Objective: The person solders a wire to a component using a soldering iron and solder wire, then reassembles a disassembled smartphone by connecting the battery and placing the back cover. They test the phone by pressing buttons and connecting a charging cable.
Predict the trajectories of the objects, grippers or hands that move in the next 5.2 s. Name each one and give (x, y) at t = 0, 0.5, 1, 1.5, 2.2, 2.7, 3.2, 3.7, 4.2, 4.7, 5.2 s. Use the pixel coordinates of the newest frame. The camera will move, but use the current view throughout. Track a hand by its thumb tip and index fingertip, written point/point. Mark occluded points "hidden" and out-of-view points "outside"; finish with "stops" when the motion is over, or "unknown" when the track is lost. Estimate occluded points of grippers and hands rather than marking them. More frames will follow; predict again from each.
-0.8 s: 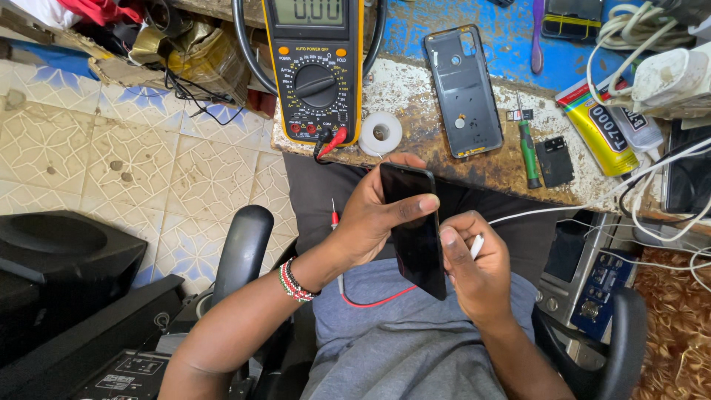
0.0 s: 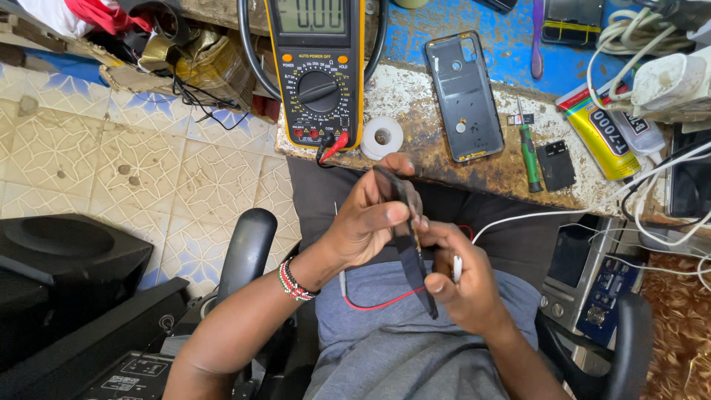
black smartphone without back cover: (408, 242) (393, 257) (387, 261) (399, 241) (409, 241) (409, 242) (408, 242) (409, 242) (409, 241) stops
white charging cable: (458, 267) (443, 306) (437, 308) (446, 284) (479, 260) (474, 256) (472, 255) (472, 254) (472, 252) (468, 246) (466, 246)
left hand: (408, 218)/(412, 179) (354, 265)/(434, 180) (351, 279)/(441, 184) (412, 243)/(425, 174) (438, 230)/(413, 194) (438, 229)/(411, 191) (438, 228)/(411, 193) (438, 227)/(412, 193) (440, 225)/(413, 193) (439, 217)/(407, 197) (435, 218)/(402, 199)
right hand: (437, 289)/(415, 237) (397, 341)/(418, 253) (396, 348)/(408, 262) (430, 310)/(406, 253) (443, 250)/(438, 256) (443, 248)/(439, 256) (443, 248)/(438, 257) (442, 247)/(437, 255) (443, 246)/(438, 253) (442, 239)/(436, 246) (441, 239)/(439, 246)

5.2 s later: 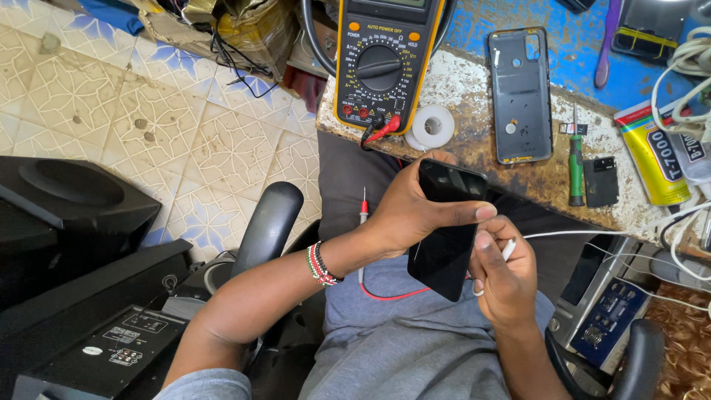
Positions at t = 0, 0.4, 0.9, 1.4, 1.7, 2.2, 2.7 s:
black smartphone without back cover: (446, 233) (446, 233) (440, 215) (467, 193) (481, 181) (473, 167) (486, 164)
white charging cable: (508, 250) (508, 250) (503, 282) (524, 276) (533, 267) (554, 289) (533, 283)
left hand: (489, 218)/(453, 193) (489, 219)/(454, 194) (467, 190)/(432, 172) (465, 195)/(471, 150) (480, 236)/(494, 205) (467, 230)/(466, 220) (488, 229)/(444, 242)
right hand: (483, 240)/(477, 247) (482, 242)/(477, 244) (483, 293)/(458, 250) (490, 270)/(508, 291) (499, 258)/(494, 279) (580, 277)/(523, 268) (515, 283)/(532, 274)

